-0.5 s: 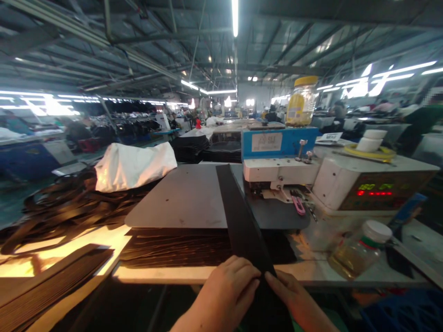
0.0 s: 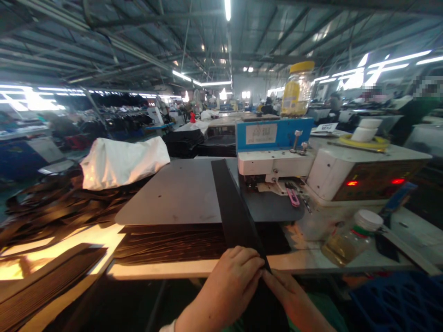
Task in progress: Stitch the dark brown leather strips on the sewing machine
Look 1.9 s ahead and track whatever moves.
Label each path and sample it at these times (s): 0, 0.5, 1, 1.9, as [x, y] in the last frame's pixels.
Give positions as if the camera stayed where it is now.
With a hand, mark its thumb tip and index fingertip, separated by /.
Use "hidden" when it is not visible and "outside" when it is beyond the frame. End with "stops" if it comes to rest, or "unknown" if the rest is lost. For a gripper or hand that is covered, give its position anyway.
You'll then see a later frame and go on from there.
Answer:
dark brown leather strip: [239, 232] [237, 231] [212, 238] [202, 250]
left hand: [260, 274]/[269, 266] [268, 271]/[265, 272] [190, 237]/[199, 231] [146, 238]/[148, 229]
right hand: [264, 281]/[257, 281] [267, 282]/[257, 286] [292, 281]/[285, 279] [244, 233]/[246, 228]

